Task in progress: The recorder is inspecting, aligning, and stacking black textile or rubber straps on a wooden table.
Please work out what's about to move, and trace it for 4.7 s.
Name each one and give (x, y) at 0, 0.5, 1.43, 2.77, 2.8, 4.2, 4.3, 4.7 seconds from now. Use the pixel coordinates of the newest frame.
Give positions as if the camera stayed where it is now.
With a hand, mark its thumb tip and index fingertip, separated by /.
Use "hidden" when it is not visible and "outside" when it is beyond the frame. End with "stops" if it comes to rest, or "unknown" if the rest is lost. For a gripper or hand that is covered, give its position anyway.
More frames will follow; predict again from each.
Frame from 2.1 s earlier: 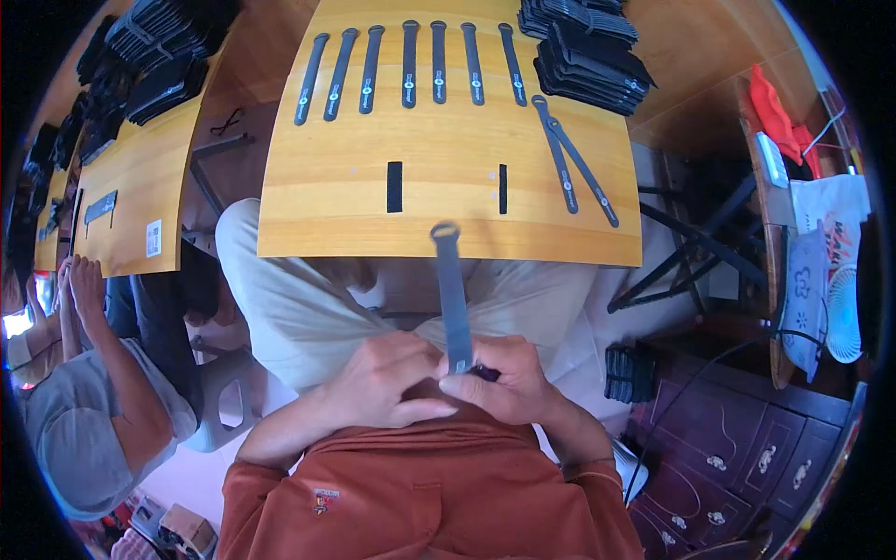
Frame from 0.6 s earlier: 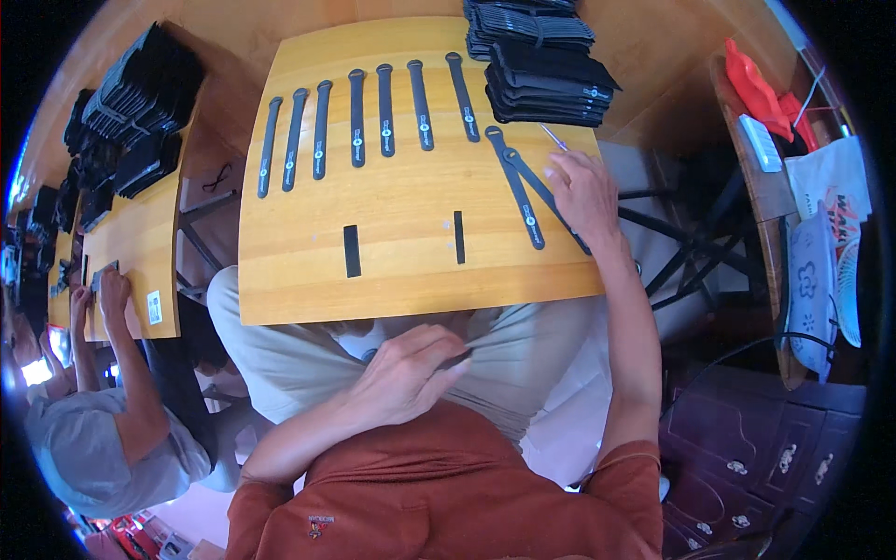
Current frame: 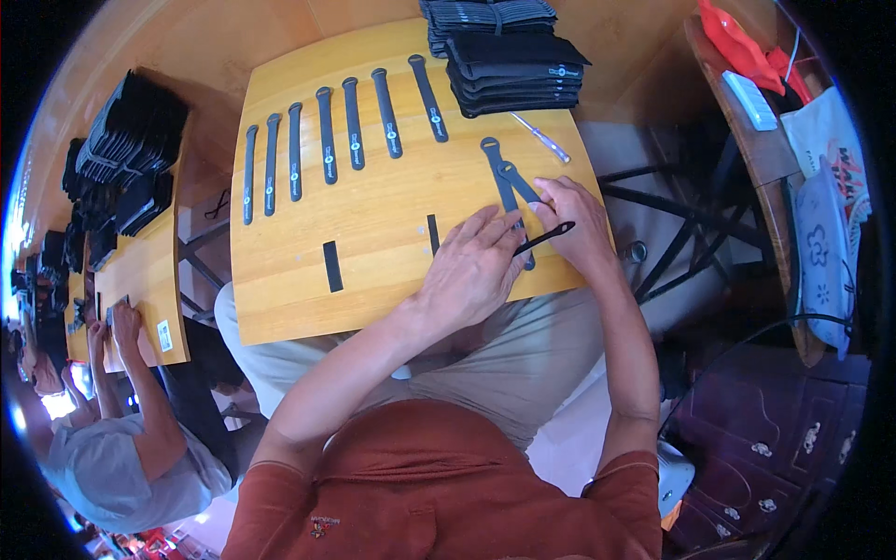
dark gray hook-and-loop strap: (529, 245) (529, 243) (527, 241) (430, 290) (427, 292) (387, 275) (389, 263) (387, 239)
dark gray hook-and-loop strap: (535, 202) (539, 179) (543, 177) (557, 194) stops
left hand: (521, 257)/(516, 234) (521, 254)/(516, 225) (522, 253)/(517, 229) (438, 286)/(474, 299) (435, 285)/(472, 300) (320, 283)/(327, 277) (321, 275)/(328, 271) (321, 252)/(326, 251)
right hand: (539, 205)/(538, 184) (545, 184)/(545, 178) (544, 176)/(549, 177) (510, 255)/(520, 232) (498, 267)/(508, 242) (457, 266)/(455, 250) (459, 255)/(460, 237) (459, 225)/(459, 212)

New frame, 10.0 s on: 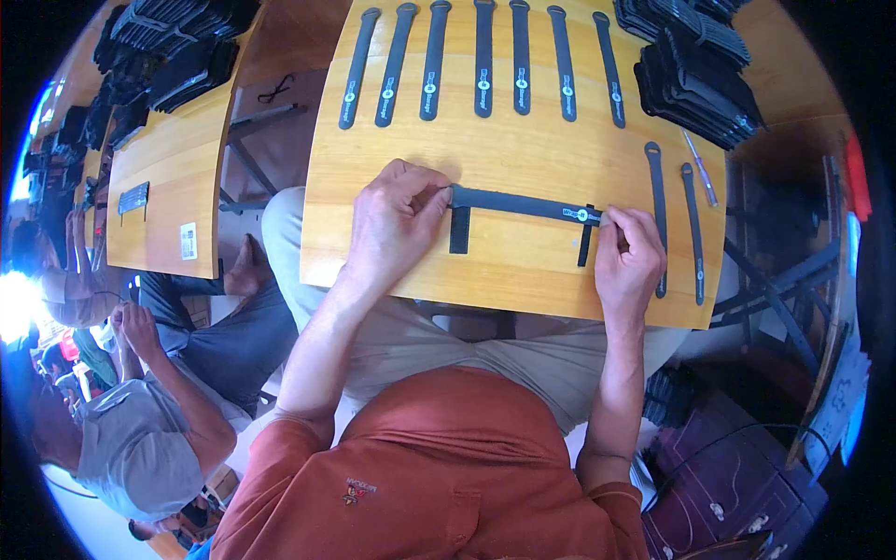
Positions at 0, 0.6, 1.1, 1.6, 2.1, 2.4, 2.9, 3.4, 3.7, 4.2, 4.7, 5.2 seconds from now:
dark gray hook-and-loop strap: (524, 204) (528, 203) (546, 208) (526, 201) stops
dark gray hook-and-loop strap: (659, 213) (659, 213) (659, 213) (659, 213) (659, 213) (656, 205) (647, 286) (577, 383) (547, 374) (533, 297) (531, 229) (528, 214)
left hand: (442, 197)/(441, 186) (458, 192)/(448, 183) (460, 193)/(445, 182) (463, 193)/(450, 182) (455, 190)/(441, 183) (447, 193)/(437, 187) (443, 251)/(439, 248) (557, 385)/(570, 338) (530, 365)/(544, 357) (460, 284)/(466, 273) (446, 221)/(448, 216) (440, 203)/(440, 198)
right hand: (612, 223)/(611, 211) (611, 215)/(609, 206) (478, 237)/(496, 196) (547, 251)/(583, 205) (559, 243)/(584, 208) (630, 245)/(647, 231) (617, 326)/(635, 310) (593, 410)/(598, 406) (557, 395)/(562, 393) (590, 323)/(597, 309) (613, 249)/(614, 237) (613, 230)/(613, 218)

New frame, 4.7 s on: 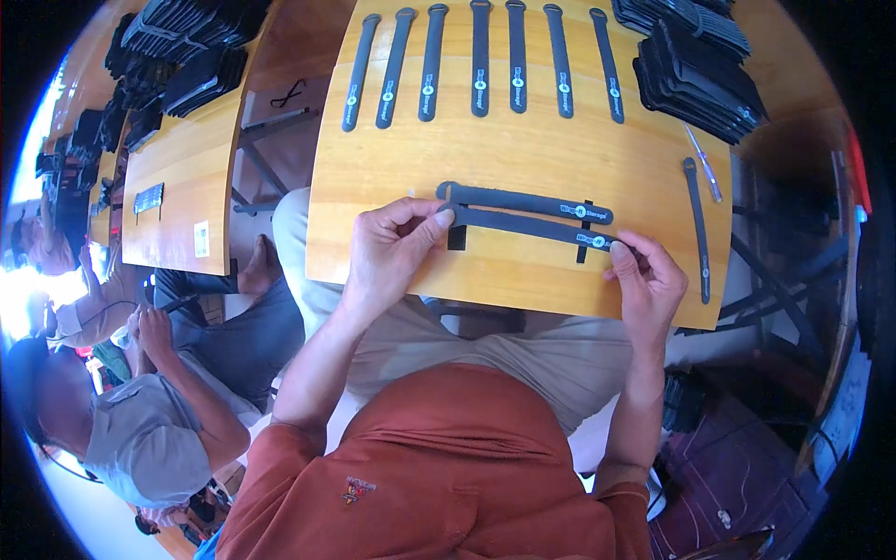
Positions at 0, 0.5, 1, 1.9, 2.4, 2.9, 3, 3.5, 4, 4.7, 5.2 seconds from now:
dark gray hook-and-loop strap: (532, 227) (528, 209) (526, 207) (523, 207) (524, 208) (525, 209) (525, 209) (526, 207) (527, 206) (549, 207) (544, 205)
left hand: (447, 218)/(449, 214) (442, 202)/(442, 197) (441, 204)/(442, 199) (439, 208)/(437, 204) (437, 210)/(437, 207) (434, 210)/(432, 208) (433, 210)/(432, 208) (441, 214)/(440, 208) (484, 242)/(487, 233) (488, 234)/(486, 219) (488, 233)/(488, 199)
right hand: (614, 247)/(616, 234) (615, 227)/(616, 216) (616, 221)/(616, 212) (613, 222)/(614, 211) (611, 225)/(611, 216) (611, 224)/(612, 216) (611, 225)/(613, 217) (614, 224)/(613, 216) (610, 220)/(612, 212) (493, 239)/(491, 207) (565, 210)/(575, 215)

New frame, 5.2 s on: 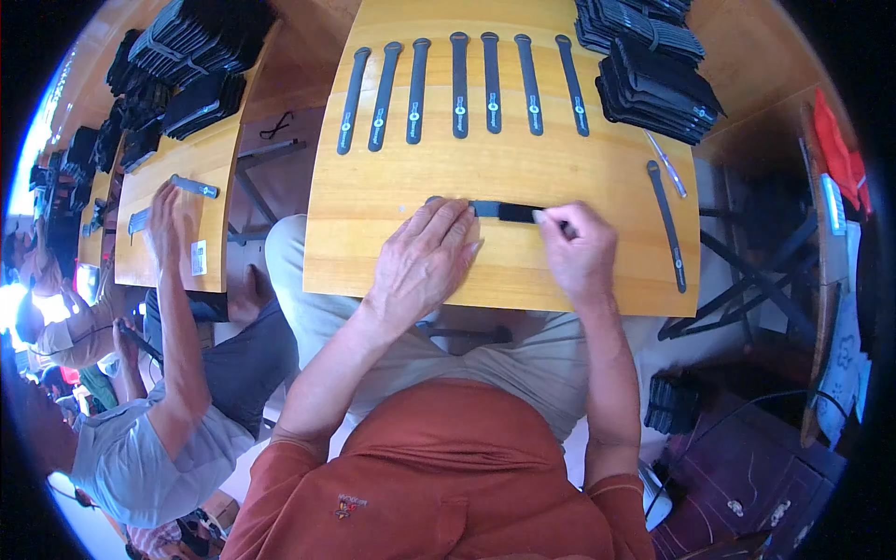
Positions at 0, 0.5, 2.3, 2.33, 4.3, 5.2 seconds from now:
dark gray hook-and-loop strap: (519, 213) (641, 225) (675, 340) (674, 340) (536, 381) (500, 241)
left hand: (470, 243)/(469, 212) (469, 243)/(469, 212) (566, 263)/(563, 214) (566, 263)/(565, 215) (521, 367)/(531, 345) (424, 233)/(430, 235)
right hand: (539, 218)/(548, 221) (703, 230)/(705, 233) (695, 359)/(709, 360) (690, 359)/(704, 360) (516, 384)/(549, 349) (582, 258)/(579, 251)

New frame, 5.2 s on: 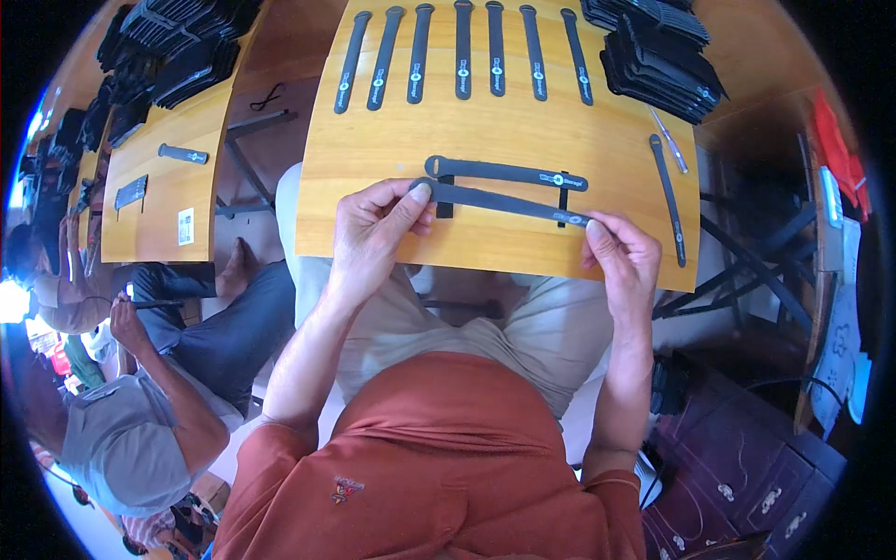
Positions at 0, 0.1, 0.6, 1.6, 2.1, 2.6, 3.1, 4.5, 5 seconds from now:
dark gray hook-and-loop strap: (504, 203) (509, 195) (508, 178) (508, 186) stops
left hand: (426, 192)/(432, 194) (428, 185)/(431, 187) (428, 172)/(431, 173) (424, 184)/(425, 183) (424, 186)/(424, 187) stops
right hand: (587, 225)/(582, 218) (590, 212)/(588, 204) (588, 189)/(586, 182) (592, 194)/(592, 187) (589, 195)/(589, 187) stops

